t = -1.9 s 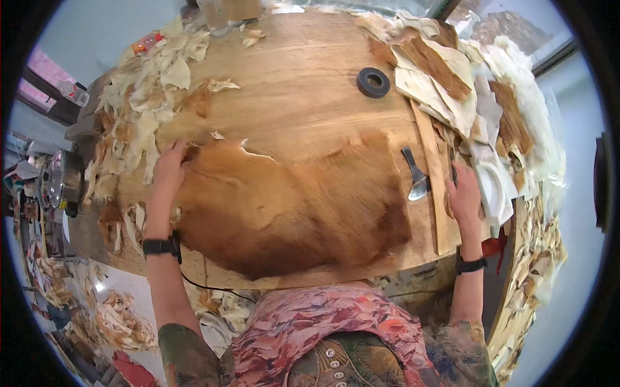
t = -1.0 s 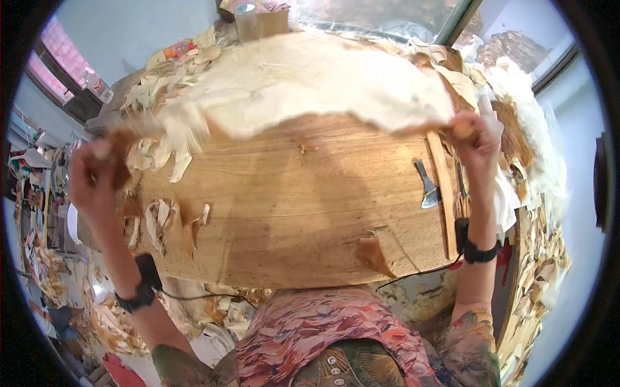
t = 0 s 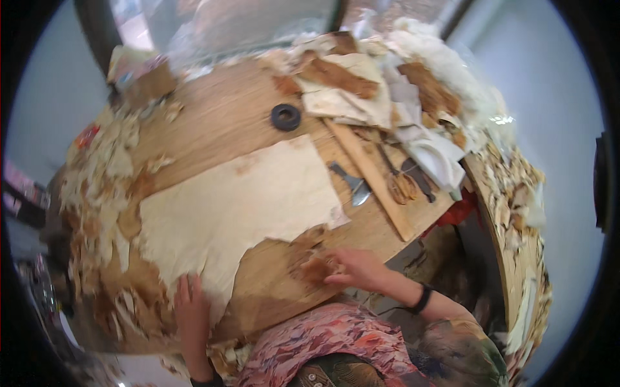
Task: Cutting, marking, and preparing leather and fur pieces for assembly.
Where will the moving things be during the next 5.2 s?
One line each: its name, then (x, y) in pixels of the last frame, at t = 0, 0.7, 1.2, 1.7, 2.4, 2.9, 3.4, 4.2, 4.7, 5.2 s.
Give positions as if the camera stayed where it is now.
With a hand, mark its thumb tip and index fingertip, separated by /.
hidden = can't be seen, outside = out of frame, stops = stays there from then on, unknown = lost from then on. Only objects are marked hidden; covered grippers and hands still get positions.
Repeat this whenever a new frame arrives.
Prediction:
grey fabric template sheet: hidden (408, 124) (408, 124) (408, 124) (384, 95) (272, 194) (227, 250) (210, 226) (217, 229) (221, 227)
stack of cream and brown fur pieces: (344, 87) (344, 87) (346, 85) (313, 37) (303, 62) stops
left hand: (204, 304)/(194, 278) (216, 286)/(193, 273) (214, 289)/(191, 278) (216, 290)/(193, 282) (218, 286)/(198, 276) (222, 289)/(186, 276) (214, 310)/(213, 303) (152, 216)/(146, 209) (170, 246)/(164, 230) (170, 248)/(164, 226)
right hand: (332, 273)/(330, 262) (424, 114)/(422, 118) (364, 81)/(378, 85) (324, 18)/(318, 23) (414, 99)/(412, 98) (285, 181)/(254, 148) (277, 299)/(250, 276) (272, 154)/(282, 147) (266, 162)/(278, 160) (262, 164)/(271, 164)

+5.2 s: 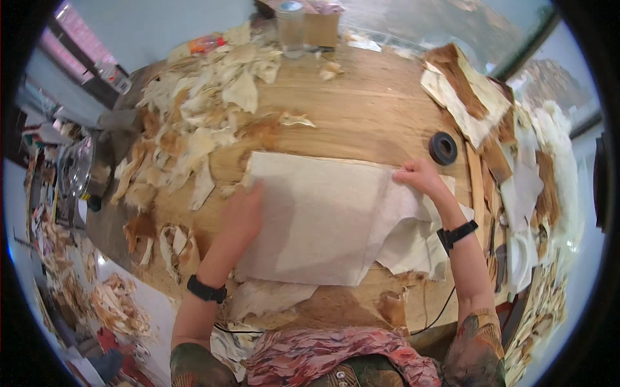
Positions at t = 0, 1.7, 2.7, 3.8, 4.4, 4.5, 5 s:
black ring weight: (443, 148) (436, 145) (325, 179) stops
wide-bladed leather knife: (461, 243) (461, 243) (461, 243) (461, 243) (445, 226) (447, 243) (475, 239)
long wooden ruler: (477, 198) (477, 198) (477, 198) (477, 198) (477, 198) (477, 198) (476, 243)
left hand: (252, 211)/(257, 185) (304, 216)/(300, 172) (248, 275)/(239, 252) (264, 278)/(261, 258) (261, 279)/(258, 258) (264, 285)/(258, 264) (276, 282)/(271, 262)
right hand: (393, 177)/(399, 180) (431, 158)/(434, 153) (272, 244)/(271, 213) (468, 229)/(468, 226) (437, 228)/(446, 223) (444, 230)/(452, 228) (467, 233)/(480, 238)

